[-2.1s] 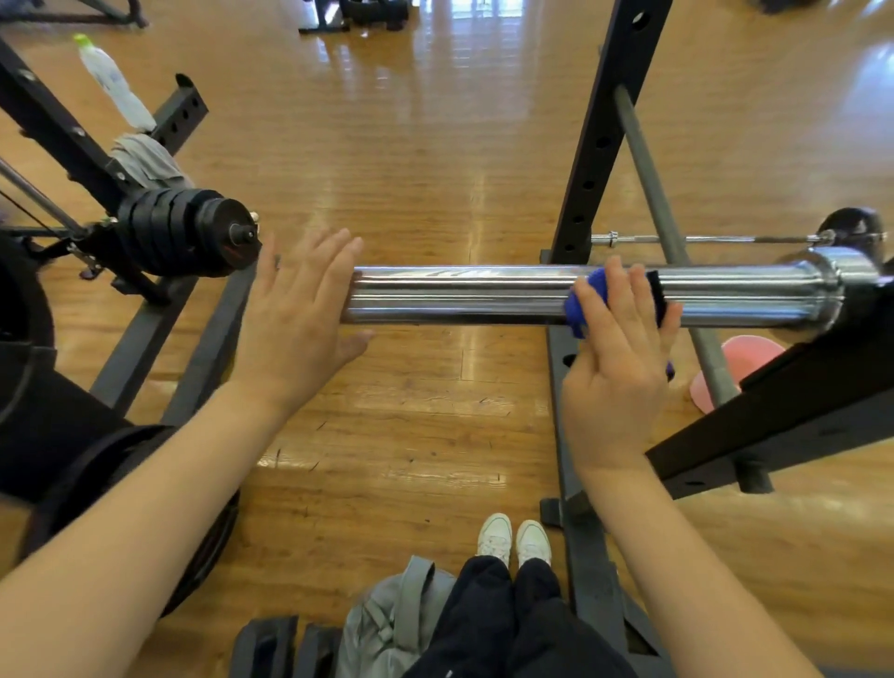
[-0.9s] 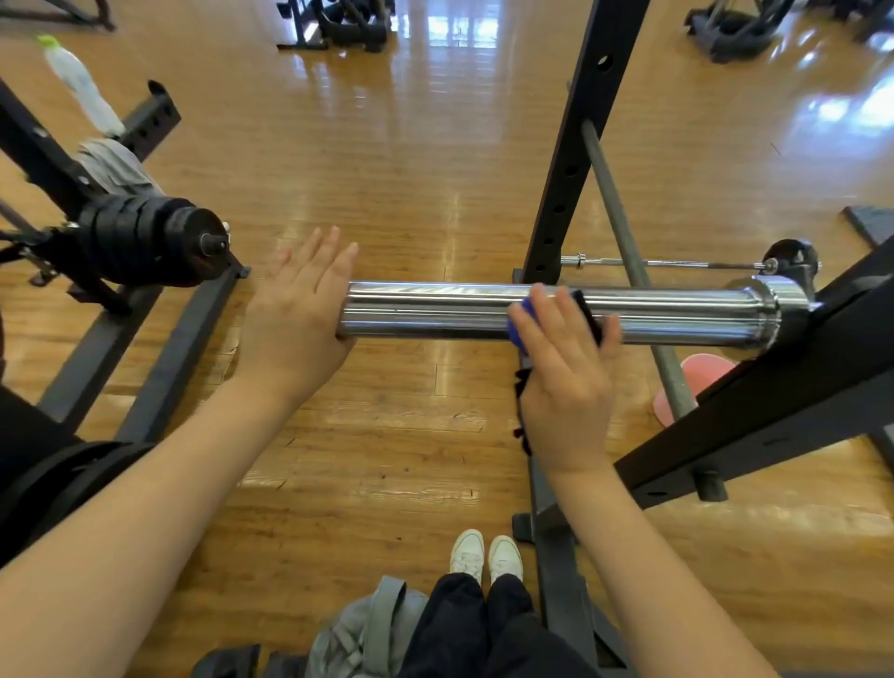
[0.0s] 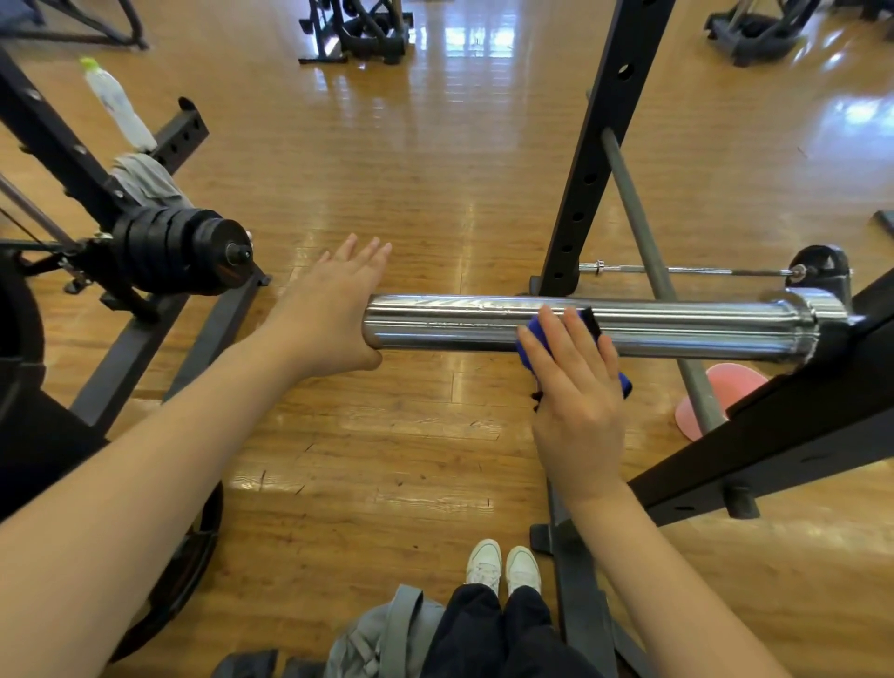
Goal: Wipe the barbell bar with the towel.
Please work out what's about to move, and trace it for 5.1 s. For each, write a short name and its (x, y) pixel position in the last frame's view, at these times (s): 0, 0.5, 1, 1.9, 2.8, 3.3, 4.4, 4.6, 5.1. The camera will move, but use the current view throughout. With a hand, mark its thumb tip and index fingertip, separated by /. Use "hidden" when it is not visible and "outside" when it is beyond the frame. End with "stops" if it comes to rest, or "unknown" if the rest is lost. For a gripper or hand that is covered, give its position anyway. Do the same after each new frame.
blue towel with black trim: (568, 351) (569, 345) (566, 334) (581, 340) (539, 341) (549, 342) (552, 348) (584, 342) (552, 337)
left hand: (384, 351)/(391, 231) (384, 352)/(392, 231) (384, 352)/(395, 232) (386, 350)/(394, 233) (358, 350)/(377, 270) (363, 342)/(385, 253) (352, 351)/(373, 269) stops
right hand: (560, 363)/(540, 319) (559, 355)/(533, 316) (549, 339)/(527, 297) (566, 351)/(547, 305) (520, 349)/(499, 303) (529, 353)/(503, 310) (531, 362)/(505, 318) (571, 351)/(558, 303) (532, 337)/(522, 291)

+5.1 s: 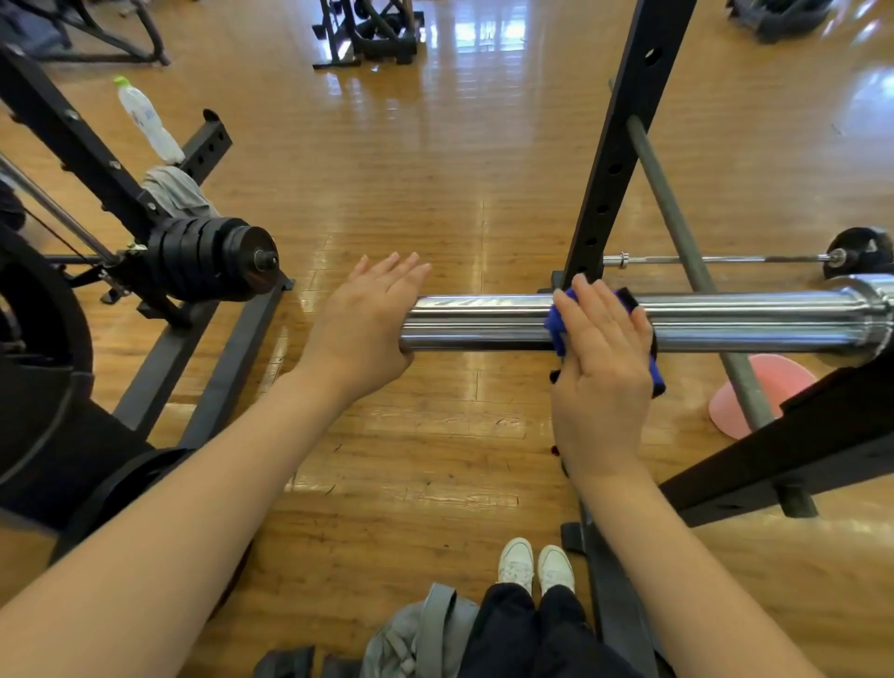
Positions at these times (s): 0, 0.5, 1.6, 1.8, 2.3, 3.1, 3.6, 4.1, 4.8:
blue towel with black trim: (602, 333) (565, 337) (603, 331) (613, 340) (616, 341) (539, 334) (547, 333) (549, 332) (614, 335)
left hand: (393, 349)/(415, 269) (396, 350)/(416, 266) (399, 365)/(399, 268) (401, 368)/(397, 270) (399, 338)/(400, 253) (400, 319)/(408, 266) (418, 337)/(436, 257) (389, 329)/(402, 257) (383, 354)/(405, 260)
right hand: (581, 334)/(570, 287) (540, 336)/(517, 298) (577, 331)/(559, 291) (595, 353)/(573, 308) (612, 351)/(594, 300) (512, 337)/(487, 300) (521, 336)/(497, 300) (522, 336)/(499, 296) (590, 334)/(571, 297)

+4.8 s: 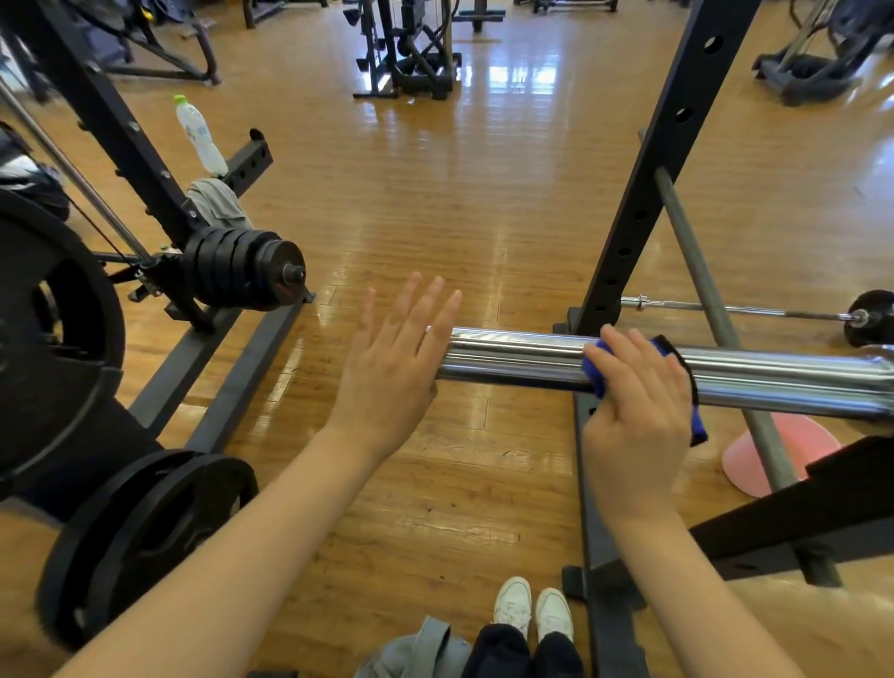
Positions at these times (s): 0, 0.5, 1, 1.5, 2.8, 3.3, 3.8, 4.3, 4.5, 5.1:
blue towel with black trim: (644, 383) (653, 380) (653, 387) (602, 379) (537, 371) (522, 367) (562, 371) (551, 369) (567, 369) (617, 383)
left hand: (412, 379)/(444, 292) (438, 369)/(466, 287) (421, 378)/(437, 302) (438, 361)/(458, 287) (422, 343)/(436, 289) (435, 364)/(453, 275) (433, 343)/(446, 297) (419, 390)/(444, 324) (438, 361)/(463, 294) (422, 388)/(447, 316)
right hand: (621, 379)/(603, 341) (621, 369)/(606, 333) (623, 386)/(611, 343) (572, 375)/(553, 339) (508, 378)/(487, 339) (488, 369)/(466, 335) (531, 361)/(512, 328) (513, 358)/(490, 331) (537, 363)/(515, 332) (586, 363)/(571, 330)

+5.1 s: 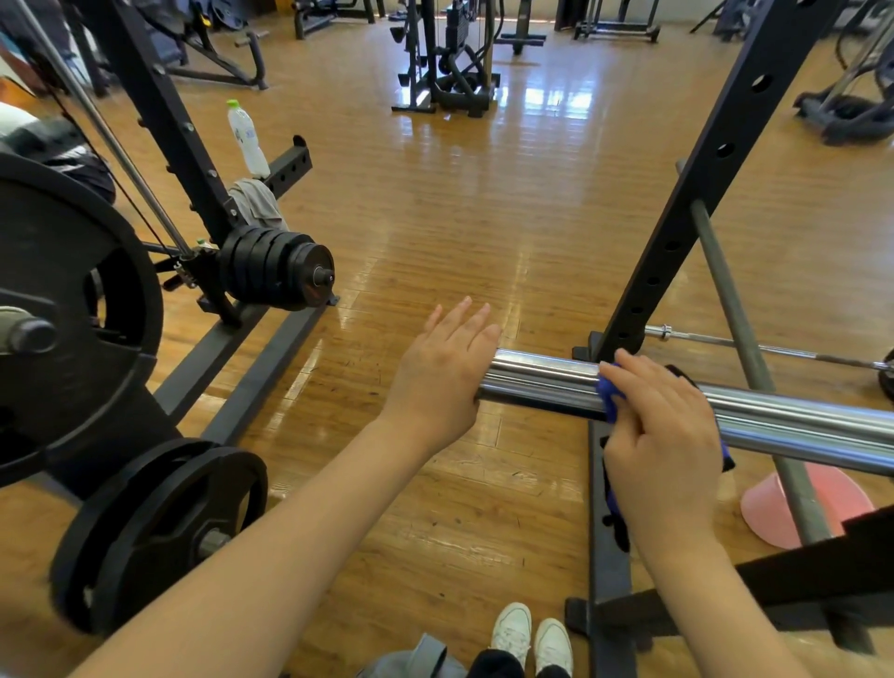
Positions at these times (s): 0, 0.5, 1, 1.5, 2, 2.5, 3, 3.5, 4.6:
blue towel with black trim: (657, 419) (615, 406) (593, 397) (579, 397) (587, 400) (563, 395) (586, 398) (577, 392) (501, 379)
chrome barbell bar: (705, 414) (720, 412) (714, 412) (700, 414) (702, 414) (712, 417) (701, 415) (696, 410) (652, 408)
left hand: (452, 404)/(483, 336) (464, 377)/(478, 321) (462, 372)/(492, 316) (477, 375)/(512, 305) (463, 381)/(484, 330) (470, 377)/(497, 315) (445, 381)/(455, 311) (446, 388)/(465, 305) (439, 400)/(420, 314)
right hand: (626, 397)/(611, 361) (591, 404)/(570, 364) (559, 395)/(539, 357) (541, 390)/(522, 354) (551, 389)/(537, 355) (525, 377)/(509, 347) (537, 372)/(524, 350) (520, 379)/(510, 348) (453, 365)/(438, 339)

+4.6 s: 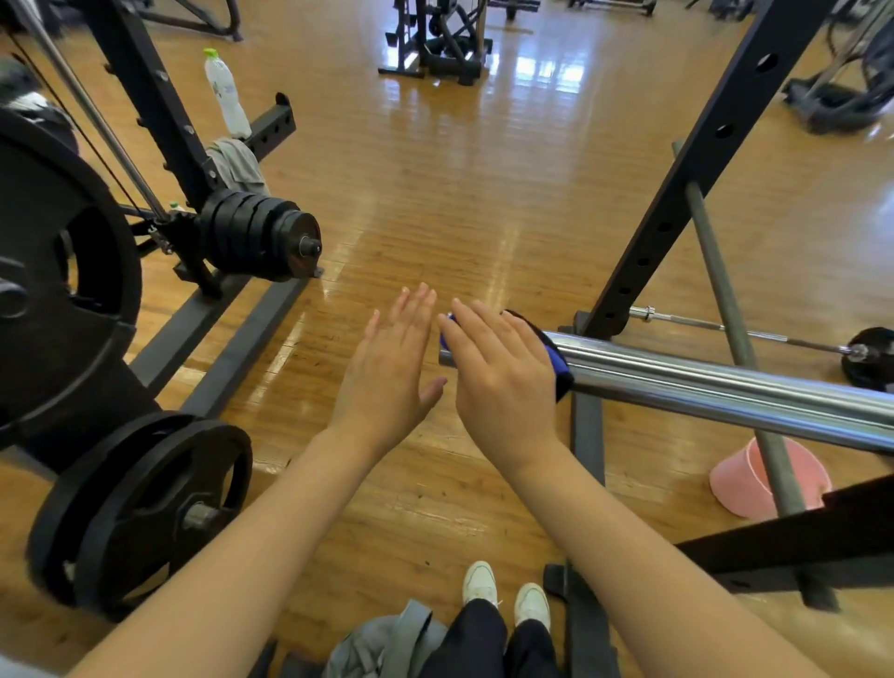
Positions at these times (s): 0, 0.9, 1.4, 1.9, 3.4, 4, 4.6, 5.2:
blue towel with black trim: (514, 355) (627, 383) (606, 378) (556, 367) (562, 384) (640, 396) (577, 371) (618, 381)
chrome barbell bar: (673, 386) (735, 391) (725, 391) (659, 383) (645, 383) (684, 389) (672, 384) (698, 390)
left hand: (446, 375)/(430, 287) (466, 340)/(487, 292) (482, 368)/(526, 268) (467, 380)/(444, 285) (412, 375)/(406, 317) (450, 349)/(471, 292) (451, 366)/(468, 263) (459, 380)/(482, 288)
right hand: (467, 340)/(450, 313) (581, 366)/(583, 330) (565, 368)/(561, 328) (513, 368)/(505, 322) (521, 363)/(534, 316) (606, 375)/(613, 328) (536, 390)/(549, 320) (583, 392)/(583, 327)

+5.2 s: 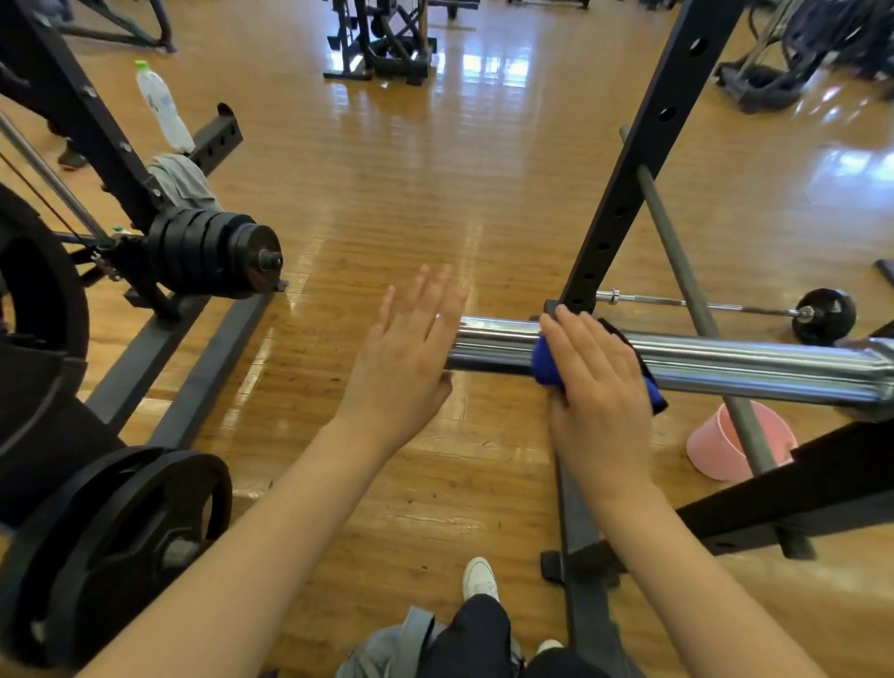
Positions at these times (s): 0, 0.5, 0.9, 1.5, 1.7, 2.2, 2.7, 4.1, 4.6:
blue towel with black trim: (594, 363) (575, 366) (663, 375) (746, 388) (606, 366) (632, 369) (780, 402) (777, 389) (795, 388)
chrome barbell bar: (670, 363) (682, 363) (681, 361) (669, 361) (674, 362) (707, 365) (712, 366) (670, 359) (635, 357)
left hand: (437, 380)/(451, 285) (442, 352)/(461, 295) (458, 359)/(472, 293) (500, 351)/(512, 320) (510, 369)/(522, 320) (473, 373)/(491, 295) (465, 385)/(485, 306) (682, 414)/(643, 314) (726, 430)/(728, 333)
right hand: (561, 378)/(555, 314) (531, 380)/(529, 313) (607, 387)/(615, 319) (687, 398)/(710, 325) (552, 383)/(552, 317) (571, 384)/(578, 318) (726, 399)/(751, 324) (768, 401)/(783, 338) (774, 413)/(798, 334)

